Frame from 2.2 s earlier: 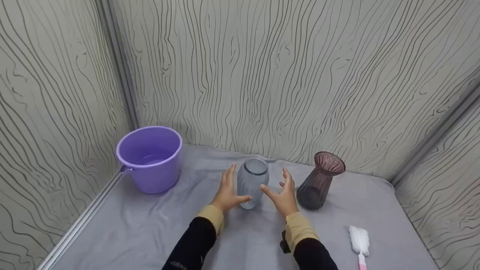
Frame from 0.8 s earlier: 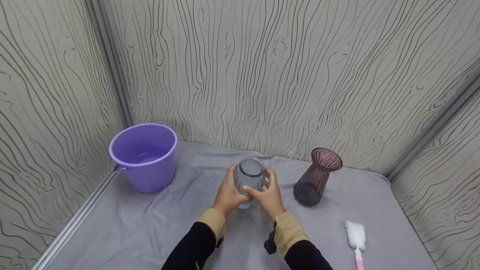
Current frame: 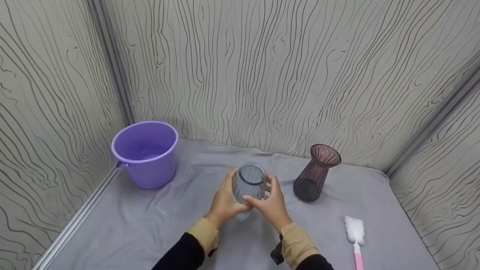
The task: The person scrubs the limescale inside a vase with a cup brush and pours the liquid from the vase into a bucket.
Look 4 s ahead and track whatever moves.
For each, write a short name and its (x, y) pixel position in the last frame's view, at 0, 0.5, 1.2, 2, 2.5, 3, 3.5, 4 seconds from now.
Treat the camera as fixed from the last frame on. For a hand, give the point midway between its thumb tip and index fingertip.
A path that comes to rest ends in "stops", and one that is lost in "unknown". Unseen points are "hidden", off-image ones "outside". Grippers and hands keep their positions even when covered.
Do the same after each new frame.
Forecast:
gray-blue ribbed glass vase: (250, 186) (251, 195) (251, 199) stops
left hand: (251, 192) (253, 197) (254, 203) stops
right hand: (259, 190) (260, 198) (262, 202) (261, 202) (265, 203) (288, 208) (338, 219) (359, 236)

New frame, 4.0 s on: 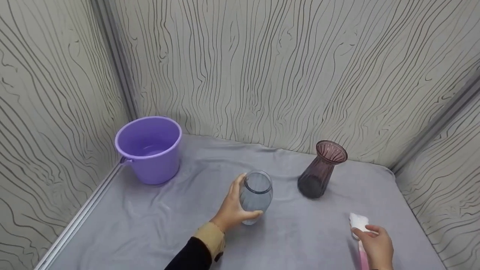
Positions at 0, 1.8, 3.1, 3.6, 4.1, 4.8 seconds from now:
white sponge cup brush with pink handle: (361, 245) (369, 244) (376, 224) (376, 223) (341, 205) (305, 179)
right hand: (364, 233) (372, 253) (389, 222) (405, 217) (370, 191) (341, 169)

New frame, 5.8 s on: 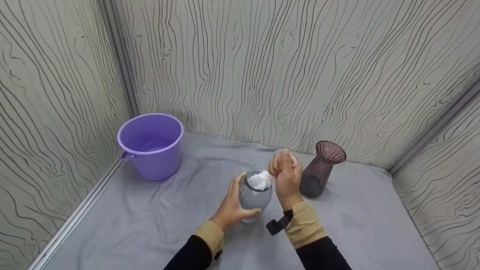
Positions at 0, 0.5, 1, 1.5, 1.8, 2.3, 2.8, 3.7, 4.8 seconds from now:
white sponge cup brush with pink handle: (268, 178) (259, 185) (255, 187) (252, 189) stops
right hand: (292, 166) (269, 178) (258, 182) (252, 182) (251, 181) (250, 185) (252, 185) (252, 185) (255, 178)

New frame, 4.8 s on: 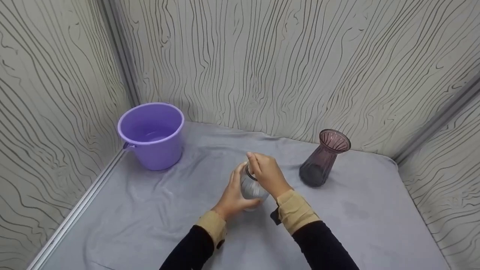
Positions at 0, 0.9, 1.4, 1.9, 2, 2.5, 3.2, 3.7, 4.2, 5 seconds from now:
right hand: (257, 168) (253, 170) (253, 176) (259, 175) (260, 175) (262, 175) (260, 177) stops

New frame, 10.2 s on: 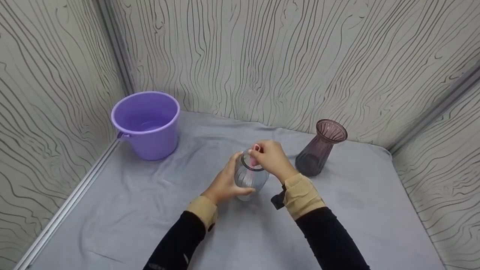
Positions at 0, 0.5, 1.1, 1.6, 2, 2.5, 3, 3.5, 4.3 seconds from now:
white sponge cup brush with pink handle: (252, 166) (251, 171) (249, 173) (252, 172) (250, 174) (250, 173) (250, 171) (248, 173) (247, 175)
right hand: (256, 161) (252, 166) (253, 168) (255, 168) (254, 169) (254, 173) (253, 167) stops

